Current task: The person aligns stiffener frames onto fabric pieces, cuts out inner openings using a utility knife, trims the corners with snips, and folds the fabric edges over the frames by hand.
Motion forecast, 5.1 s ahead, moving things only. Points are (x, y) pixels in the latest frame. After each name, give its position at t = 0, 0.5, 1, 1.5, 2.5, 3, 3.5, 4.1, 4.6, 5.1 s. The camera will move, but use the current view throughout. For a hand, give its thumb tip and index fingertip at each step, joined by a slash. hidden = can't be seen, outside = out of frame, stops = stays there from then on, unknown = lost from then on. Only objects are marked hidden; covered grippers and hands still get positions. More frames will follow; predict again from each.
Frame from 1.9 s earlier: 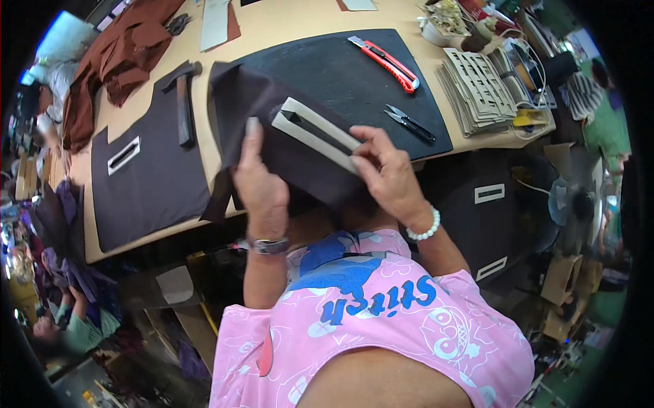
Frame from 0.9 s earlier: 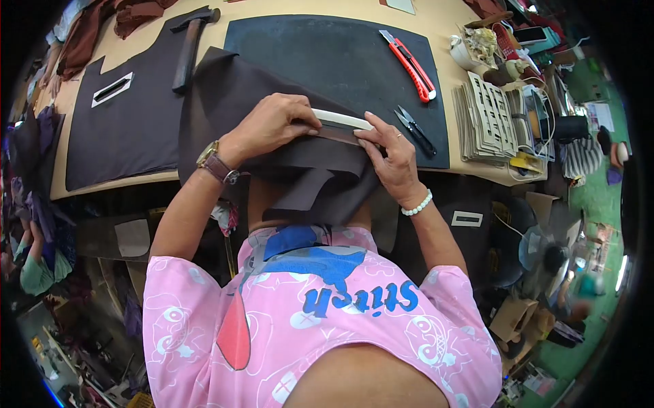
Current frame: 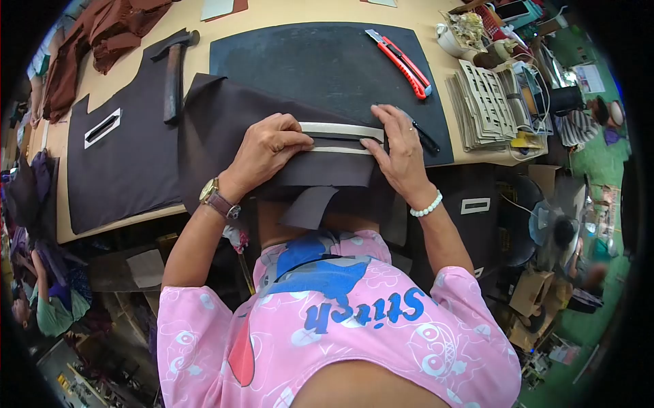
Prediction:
dark fabric piece with stiffener frames: (296, 148) (290, 160) (279, 158) (274, 158) (317, 53) (303, 99) (297, 103) (297, 108) (289, 115) (277, 118)
left hand: (302, 147)/(309, 141) (293, 149)/(293, 139) (284, 149)/(274, 130) (279, 148)/(265, 122) (298, 100)/(318, 83) (321, 134)/(317, 113) (305, 142)/(311, 133) (270, 162)/(269, 154) (250, 174)/(243, 167) (250, 174)/(241, 169)
right hand: (367, 139)/(376, 109) (346, 137)/(361, 99) (299, 135)/(308, 93) (287, 136)/(290, 90) (477, 30)/(470, 24) (343, 121)/(335, 106) (346, 139)/(338, 125) (334, 124)/(337, 87) (314, 127)/(315, 90) (274, 149)/(271, 111)

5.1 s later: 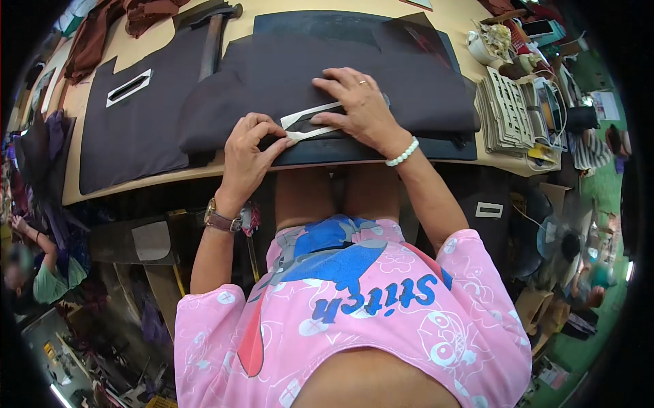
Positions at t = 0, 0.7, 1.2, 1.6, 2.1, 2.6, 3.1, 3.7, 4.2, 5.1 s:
dark fabric piece with stiffener frames: (322, 90) (323, 75) (197, 80) (172, 54) outside (139, 95) (142, 115) (131, 113) (139, 118) (144, 116)
left hand: (287, 141)/(279, 134) (261, 45)/(250, 41) (87, 103)/(86, 97) (82, 62)/(80, 68) unknown
right hand: (314, 120)/(316, 84) (314, 47)/(323, 22) (329, 16)/(325, 12) outside unknown

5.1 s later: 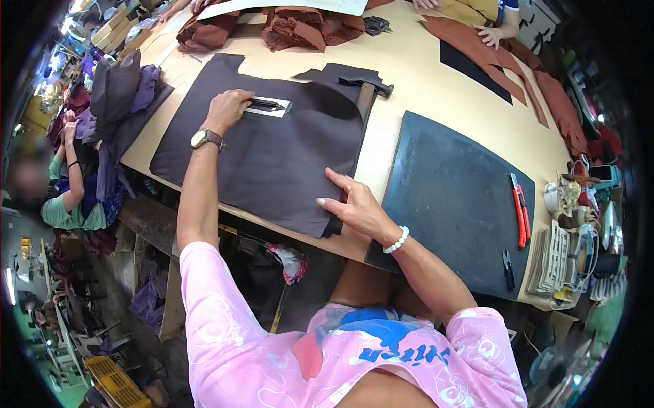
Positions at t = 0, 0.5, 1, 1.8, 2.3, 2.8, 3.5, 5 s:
hammer with wooden handle: (366, 104) (366, 104) (366, 104) (365, 107) (380, 99) (322, 180) (349, 108) (410, 163)
left hand: (248, 100)/(253, 95) (251, 100)/(254, 96) (274, 105)/(254, 94) (291, 111)/(252, 93) (291, 111)/(252, 95) (291, 111)/(252, 94) (291, 112)/(252, 94) (472, 264)/(479, 232)
right hand: (321, 202)/(329, 171) (322, 200)/(330, 169) (329, 161)/(340, 133) (351, 131)/(377, 100) (372, 99)/(387, 89) (335, 206)/(327, 172) (331, 127)/(343, 99) (476, 374)/(485, 370)

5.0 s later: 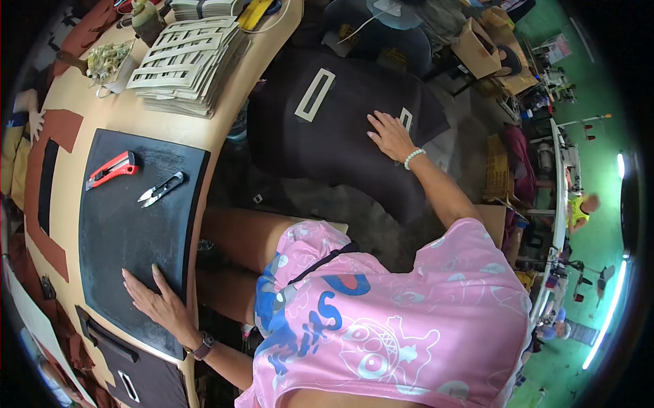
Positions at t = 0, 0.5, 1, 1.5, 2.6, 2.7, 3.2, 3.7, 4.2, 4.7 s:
dark fabric piece with stiffener frames: (342, 122) (349, 125) (348, 128) (318, 147) (128, 285) (136, 295) (140, 306) (144, 294) (141, 288) (143, 280)
black thread snips: (161, 190) (161, 190) (161, 190) (161, 190) (161, 190) (161, 190) (159, 186) (157, 181) (142, 194) (151, 198)
left hand: (153, 270)/(124, 269) (153, 269)/(128, 266) (152, 270)/(128, 267) (243, 228)/(159, 197) (90, 342)/(89, 337) (94, 350)/(93, 345) (178, 268)/(132, 261) (194, 251)/(161, 235) (161, 276)/(127, 281) (147, 280)/(115, 286)
right hand: (371, 134)/(370, 116) (409, 126)/(409, 119) (378, 140)/(395, 132) (328, 103)/(320, 95) (155, 349)/(118, 337) (161, 317)/(125, 296) (149, 221)/(130, 210) (169, 185)/(157, 168) (164, 187)/(143, 176) (174, 189)/(158, 176)

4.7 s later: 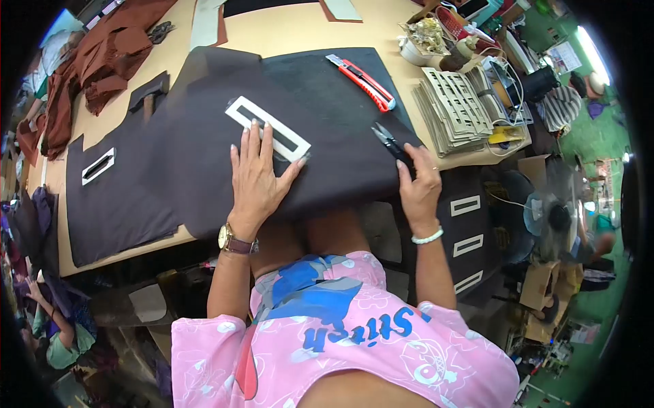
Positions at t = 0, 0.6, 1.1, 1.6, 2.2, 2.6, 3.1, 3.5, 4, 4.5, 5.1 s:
dark fabric piece with stiffener frames: (276, 153) (251, 152) hidden hidden (235, 152) (239, 149) (244, 149) (250, 148) (277, 145) (271, 147) (265, 155)
red utility knife: (364, 83) (338, 73) (264, 122) (262, 123) (250, 106) (262, 117) (292, 141) (309, 157) (357, 71) (359, 82) (359, 82)
black thread snips: (393, 147) (380, 143) (380, 143) (380, 143) (380, 143) (380, 143) (380, 143) (380, 143) (380, 143) (388, 141) (279, 136)
left hand: (298, 162)/(265, 124) (272, 147)/(225, 113) unknown
right hand: (404, 163)/(410, 146) (335, 97)/(352, 86) (279, 136)/(266, 108) (278, 135)/(264, 111) (262, 113)/(251, 98) (277, 122)/(271, 113) (310, 151)/(294, 130) (332, 169)/(315, 143) (368, 72)/(373, 75) (390, 141)/(396, 135) (275, 112)/(262, 118)

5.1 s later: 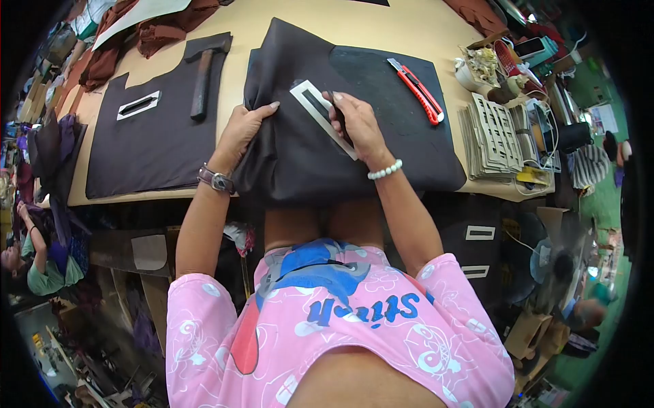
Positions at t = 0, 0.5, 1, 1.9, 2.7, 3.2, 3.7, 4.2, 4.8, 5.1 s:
dark fabric piece with stiffener frames: (317, 133) (307, 129) (312, 134) (321, 139) (330, 147) (327, 149) (318, 151) (323, 148) (294, 144) (308, 143)
black thread snips: (339, 117) (342, 143) (344, 145) (344, 162) (353, 161) (359, 180) (367, 173) (372, 151) (395, 150) (365, 160)
left hand: (278, 100)/(280, 109) (307, 112)/(306, 111) (314, 125)/(315, 116) (316, 118)/(315, 115) (329, 132)/(328, 127) (326, 135)/(327, 126) (330, 140)/(333, 134) (342, 150)/(345, 141) (259, 113)/(249, 103) (320, 162)/(322, 79)
right hand: (336, 95)/(322, 98) (347, 129)/(337, 130) (349, 133)/(345, 139) (354, 153)/(348, 161) (358, 152)/(360, 159) (353, 169)/(349, 144) (365, 162)/(355, 141) (361, 150)/(360, 141) (379, 161)/(379, 158) (359, 170)/(355, 155)

